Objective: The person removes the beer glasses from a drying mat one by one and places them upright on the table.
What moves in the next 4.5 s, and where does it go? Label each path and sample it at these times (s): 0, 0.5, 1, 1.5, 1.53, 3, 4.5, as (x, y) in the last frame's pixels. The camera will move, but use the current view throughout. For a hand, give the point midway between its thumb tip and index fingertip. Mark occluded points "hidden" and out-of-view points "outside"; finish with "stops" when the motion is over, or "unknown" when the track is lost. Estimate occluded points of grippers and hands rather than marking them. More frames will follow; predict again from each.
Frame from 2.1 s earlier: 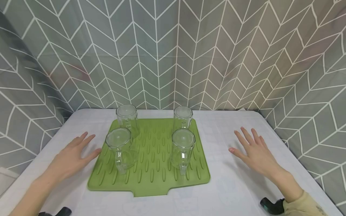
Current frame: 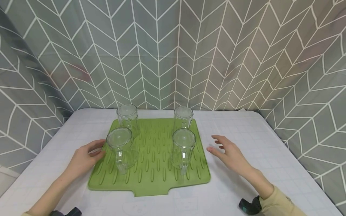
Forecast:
right hand: (210, 143) (208, 139) (206, 137) (203, 135) (203, 134) (188, 134) (181, 141)

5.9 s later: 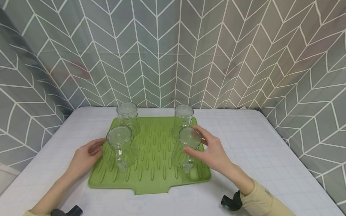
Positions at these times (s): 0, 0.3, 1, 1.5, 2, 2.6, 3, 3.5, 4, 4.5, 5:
clear glass beer mug: (186, 148) (187, 148) (189, 148) (192, 148) (194, 148) (196, 148) (198, 148) (200, 146) stops
right hand: (186, 139) (188, 139) (194, 139) (199, 139) (203, 140) (205, 140) (208, 140) (210, 140) (212, 141) stops

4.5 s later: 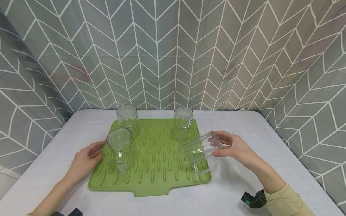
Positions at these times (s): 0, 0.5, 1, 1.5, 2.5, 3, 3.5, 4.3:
clear glass beer mug: (201, 148) (201, 147) (198, 145) (197, 144) (196, 142) stops
left hand: (100, 148) (100, 148) (101, 148) (100, 148) (100, 144) (94, 137) (95, 132) (102, 125)

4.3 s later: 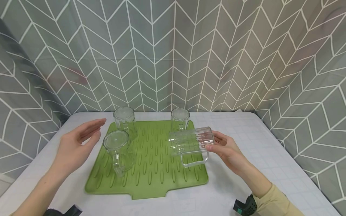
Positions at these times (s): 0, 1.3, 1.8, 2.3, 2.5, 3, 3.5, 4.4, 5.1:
left hand: (99, 127) (132, 131) (141, 139) (152, 148) (154, 151) (159, 154) (161, 156) stops
right hand: (206, 139) (205, 139) (204, 140) (204, 140) (205, 140) (203, 141) (201, 143) stops

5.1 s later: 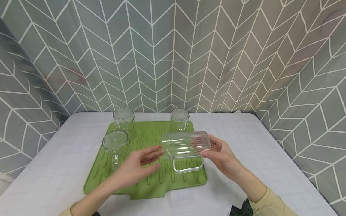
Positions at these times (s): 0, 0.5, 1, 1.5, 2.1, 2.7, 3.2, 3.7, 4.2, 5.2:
clear glass beer mug: (185, 145) (186, 144) (185, 144) (184, 144) (184, 144) (183, 147) (182, 149) (182, 152) (182, 155) (185, 160)
left hand: (160, 157) (159, 155) (158, 152) (155, 149) (155, 147) (155, 147) (156, 149) (158, 151) (162, 156) (166, 161)
right hand: (198, 144) (198, 145) (197, 146) (195, 148) (193, 149) (189, 154) (187, 156) (185, 158) (183, 163) (183, 167)

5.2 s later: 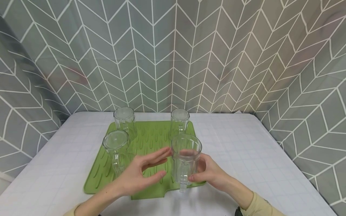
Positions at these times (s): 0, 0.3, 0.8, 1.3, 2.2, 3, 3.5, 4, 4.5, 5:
clear glass beer mug: (185, 160) (187, 161) (188, 161) (188, 161) (190, 160) (190, 159) (190, 159) (192, 158) (193, 156) (197, 153)
left hand: (167, 161) (168, 163) (168, 164) (168, 164) (144, 139) (101, 115) (91, 115) (91, 123) (94, 133) (98, 138)
right hand: (183, 167) (184, 166) (186, 164) (185, 163) (188, 161) (188, 161) (188, 161) (190, 159) (192, 158) (195, 155)

